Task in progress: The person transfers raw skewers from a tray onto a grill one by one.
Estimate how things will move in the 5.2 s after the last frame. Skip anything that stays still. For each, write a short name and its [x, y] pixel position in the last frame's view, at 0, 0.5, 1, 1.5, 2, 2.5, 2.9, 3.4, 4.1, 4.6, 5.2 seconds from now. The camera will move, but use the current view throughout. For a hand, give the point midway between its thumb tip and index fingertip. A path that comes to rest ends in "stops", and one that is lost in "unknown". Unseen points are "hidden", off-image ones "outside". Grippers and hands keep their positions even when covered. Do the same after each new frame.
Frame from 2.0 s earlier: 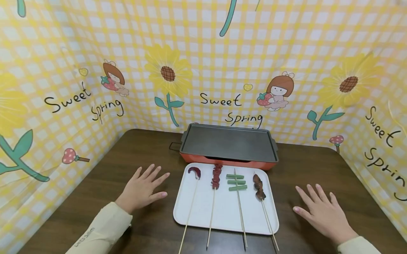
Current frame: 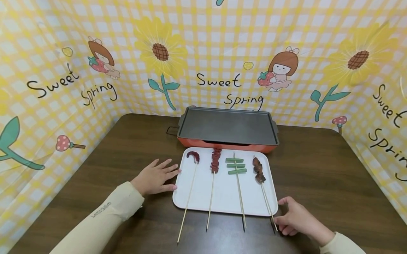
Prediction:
brown meat skewer: [259, 175] [259, 175] [259, 175] [259, 174] [259, 173] [259, 169] [258, 168] [257, 166] [257, 153] [257, 145] [261, 138]
right hand: [268, 210] [263, 216] [263, 217] [261, 213] [261, 212] [261, 211] [261, 210] [263, 209] [259, 194] [259, 186] [260, 176]

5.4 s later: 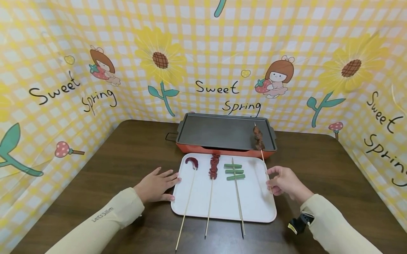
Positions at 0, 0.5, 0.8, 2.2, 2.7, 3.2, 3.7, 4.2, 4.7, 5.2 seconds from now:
brown meat skewer: [259, 142] [260, 137] [262, 132] [260, 125] [259, 127] [258, 129] [257, 132] stops
right hand: [258, 178] [258, 171] [259, 165] [253, 155] [252, 155] [251, 155] [250, 157] [250, 157] [248, 156] [245, 173]

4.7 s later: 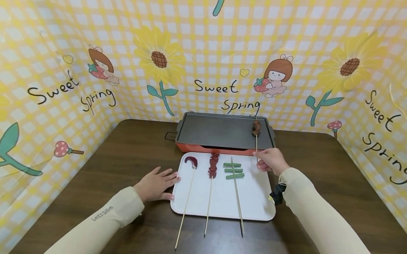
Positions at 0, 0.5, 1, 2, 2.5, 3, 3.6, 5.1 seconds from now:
green bean skewer: [235, 176] [235, 176] [235, 176] [234, 177] [235, 176] [231, 174] [230, 170] [231, 156]
right hand: [247, 155] [245, 172] [241, 195] [232, 214] [232, 216] [231, 216] [231, 214] [233, 196]

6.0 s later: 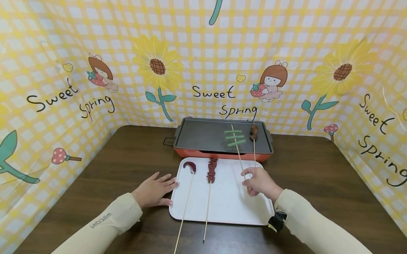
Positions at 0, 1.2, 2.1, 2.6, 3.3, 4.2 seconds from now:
green bean skewer: [236, 143] [237, 132] [241, 128] [241, 129] [239, 135] [240, 134]
right hand: [234, 179] [233, 164] [234, 157] stops

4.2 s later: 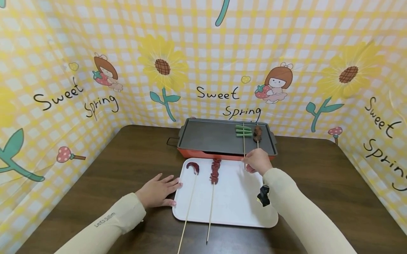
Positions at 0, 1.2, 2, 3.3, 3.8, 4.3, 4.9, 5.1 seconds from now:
red meat chunk skewer: [214, 177] [214, 177] [214, 177] [209, 178] [209, 176] [210, 173] [214, 159] [217, 154]
right hand: [235, 160] [202, 209] [198, 220] [206, 221] [208, 221] [210, 218] [214, 203] [216, 196]

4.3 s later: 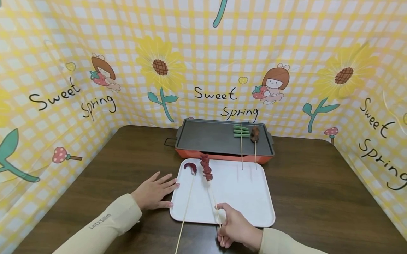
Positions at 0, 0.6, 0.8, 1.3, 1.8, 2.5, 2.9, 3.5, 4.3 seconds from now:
red meat chunk skewer: [207, 173] [212, 159] [215, 154] [223, 142] [226, 134] [227, 127] [228, 123] [226, 125] [226, 127]
right hand: [208, 219] [212, 203] [213, 196] [217, 182] [218, 172] [219, 162] [220, 157] [219, 158] [218, 159]

